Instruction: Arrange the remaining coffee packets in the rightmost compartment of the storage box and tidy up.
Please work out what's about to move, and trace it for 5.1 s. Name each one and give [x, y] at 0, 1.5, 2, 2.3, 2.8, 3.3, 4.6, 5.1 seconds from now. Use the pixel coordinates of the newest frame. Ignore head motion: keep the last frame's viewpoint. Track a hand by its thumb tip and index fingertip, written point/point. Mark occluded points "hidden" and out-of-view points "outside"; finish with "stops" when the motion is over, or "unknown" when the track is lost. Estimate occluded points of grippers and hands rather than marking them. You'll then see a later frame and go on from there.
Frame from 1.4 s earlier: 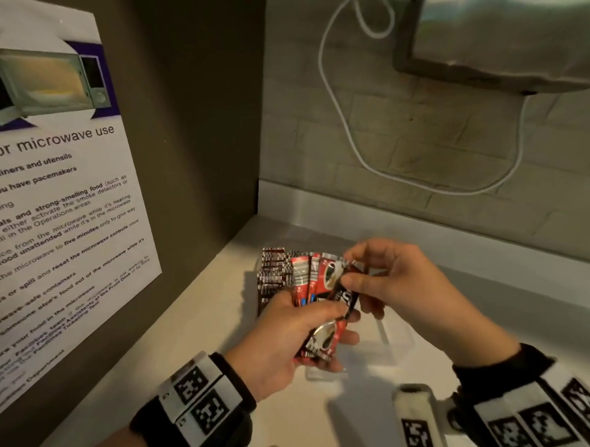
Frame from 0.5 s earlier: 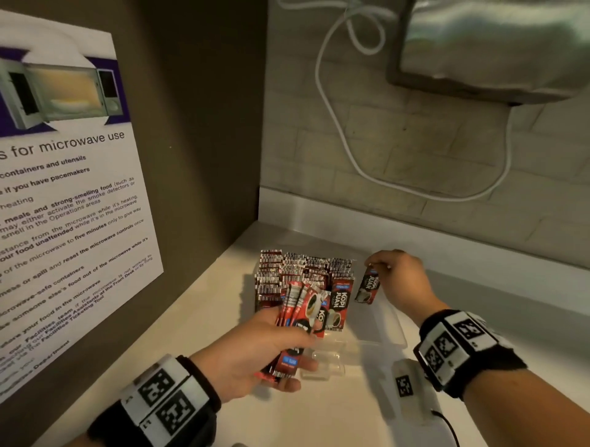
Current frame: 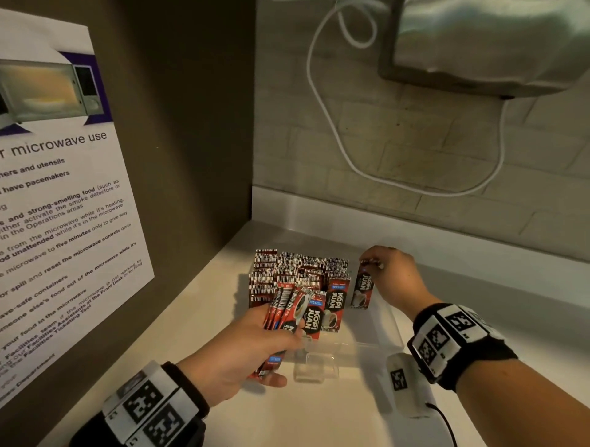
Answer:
bunch of red Kopi Juan coffee packets: [282, 323] [272, 290] [268, 297] [271, 296] [281, 296] [268, 286] [272, 302] [281, 309]
red and black coffee packet: hidden [362, 267] [364, 286] [363, 286] [361, 291] [361, 291] hidden hidden
red and black coffee packet: hidden hidden hidden hidden [302, 293] [326, 258] [370, 289] [369, 291]
left hand: [311, 339]/[313, 321] [288, 258]/[300, 270] [269, 254]/[291, 277] [288, 268]/[297, 280] [318, 289]/[318, 282] [300, 271]/[306, 276] [296, 285]/[305, 289] [308, 285]/[316, 296]
right hand: [370, 263]/[361, 260] [379, 247]/[383, 245] [378, 268]/[375, 269] [379, 269]/[376, 268] [359, 246]/[365, 234] [363, 255]/[372, 256] [387, 283]/[385, 270] [381, 281]/[381, 272]

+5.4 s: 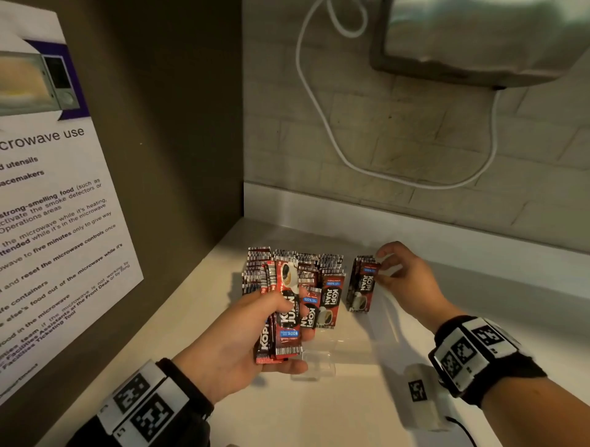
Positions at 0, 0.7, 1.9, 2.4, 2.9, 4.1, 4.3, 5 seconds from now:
bunch of red Kopi Juan coffee packets: [273, 313] [273, 295] [271, 285] [292, 290] [302, 286] [272, 276] [279, 281] [280, 282]
red and black coffee packet: [363, 286] [360, 303] hidden hidden hidden hidden hidden hidden
red and black coffee packet: [288, 308] [324, 294] [366, 290] [369, 300] [369, 300] hidden hidden hidden
red and black coffee packet: hidden hidden hidden hidden [338, 300] [367, 289] [367, 299] [361, 308]
left hand: [297, 305]/[312, 295] [315, 313]/[309, 295] [279, 262]/[292, 268] [306, 274]/[313, 274] [327, 285]/[329, 285] [296, 258]/[296, 257] [296, 254]/[305, 260] [319, 283]/[313, 270]
right hand: [375, 275]/[376, 260] [344, 275]/[350, 273] [376, 275]/[377, 273] [380, 264]/[387, 251] [342, 272]/[347, 271] [376, 259]/[371, 249] [373, 275]/[372, 267] [369, 243]/[379, 234]

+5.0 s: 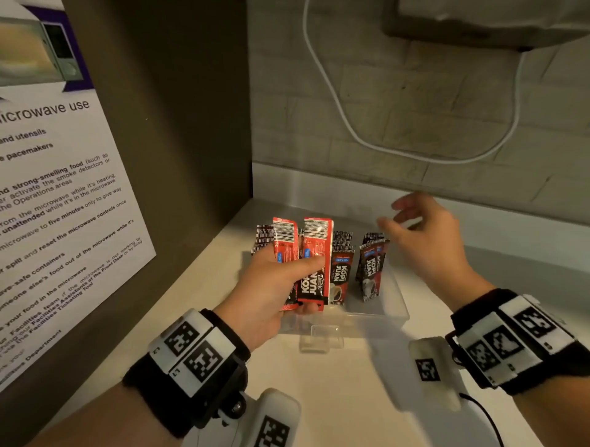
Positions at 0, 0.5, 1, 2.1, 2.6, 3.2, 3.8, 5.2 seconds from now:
bunch of red Kopi Juan coffee packets: [288, 256] [261, 260] [263, 224] [285, 234] [273, 259] [279, 266] [321, 293] hidden
red and black coffee packet: [315, 261] [311, 238] [327, 251] [361, 259] [370, 276] [373, 278] [371, 290] hidden
left hand: [328, 257]/[321, 244] [298, 230]/[292, 232] [315, 234]/[291, 221] [316, 215]/[312, 231] [276, 219]/[300, 244] [279, 226]/[310, 257] [341, 286]/[340, 263] [384, 211]/[365, 244]
right hand: [379, 219]/[390, 209] [335, 267]/[348, 257] [330, 295]/[312, 227] [361, 250]/[345, 217] [381, 272]/[385, 263] [381, 259]/[392, 247] [331, 254]/[334, 252] [384, 279]/[393, 267]

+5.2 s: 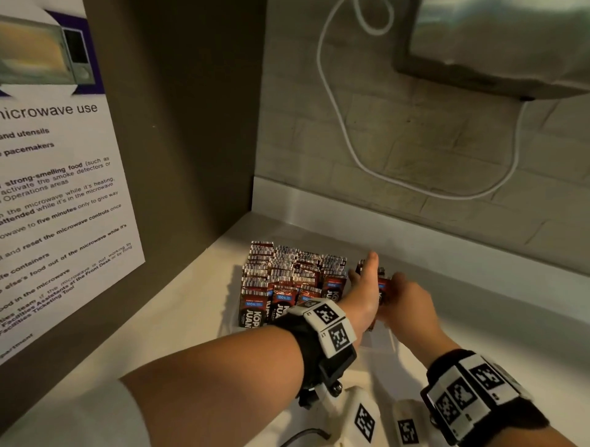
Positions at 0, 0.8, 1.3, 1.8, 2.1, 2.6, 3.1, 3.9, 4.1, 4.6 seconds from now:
small stack of coffee packets: [334, 287] [334, 287] [334, 287] [334, 287] [334, 287] [319, 312] [316, 306] [326, 313] [343, 311] [375, 319]
left hand: [380, 240]/[359, 270] [383, 250]/[365, 267] [390, 249]/[368, 266] [394, 269]/[357, 261] [327, 256]/[318, 222] [260, 330]/[282, 250] [261, 329]/[279, 249] [352, 271]/[341, 234] [343, 242]/[350, 238] [373, 252]/[402, 292]
right hand: [374, 309]/[385, 298] [360, 315]/[370, 281] [362, 317]/[373, 281] [367, 289]/[410, 247] [359, 270]/[364, 238] [331, 289]/[320, 255] [328, 290]/[321, 264] [342, 285]/[331, 273] [350, 291]/[347, 276] [380, 300]/[371, 282]

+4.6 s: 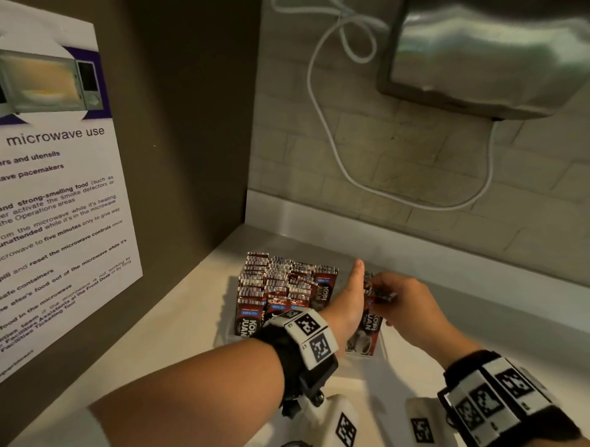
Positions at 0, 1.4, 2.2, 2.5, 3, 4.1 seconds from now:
small stack of coffee packets: [323, 285] [323, 285] [323, 285] [321, 284] [319, 284] [358, 288]
left hand: [364, 261]/[392, 298] [367, 260]/[359, 282] [371, 259]/[358, 279] [352, 289]/[351, 288] [258, 321]/[283, 271] [328, 241]/[327, 251]
right hand: [372, 307]/[362, 290] [349, 342]/[357, 298] [359, 310]/[394, 254] [357, 265]/[365, 230] [330, 279]/[320, 263] [373, 281]/[367, 268]

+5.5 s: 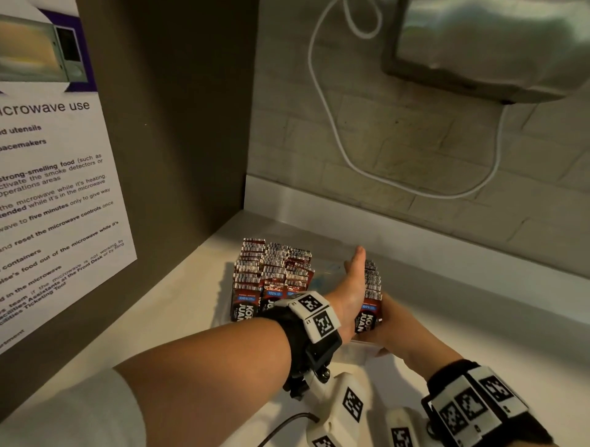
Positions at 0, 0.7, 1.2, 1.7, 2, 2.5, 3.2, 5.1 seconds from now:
small stack of coffee packets: [369, 313] [366, 318] [363, 319] [363, 322] [363, 324] [358, 329] hidden hidden
thick row of coffee packets: [297, 277] [297, 277] [297, 277] [297, 277] [297, 277] [297, 277] [276, 296] hidden
left hand: [373, 243]/[365, 269] [380, 245]/[360, 264] [342, 232]/[348, 257] [365, 246]/[382, 278] [376, 237]/[359, 266] [261, 254]/[261, 229] [281, 294]/[292, 268] [320, 238]/[316, 262]
right hand: [349, 340]/[353, 301] [361, 341]/[371, 281] [371, 262]/[380, 261] [375, 262]/[348, 270] [387, 252]/[379, 257] [312, 273]/[323, 251] [277, 317]/[290, 239] [290, 305]/[312, 248]

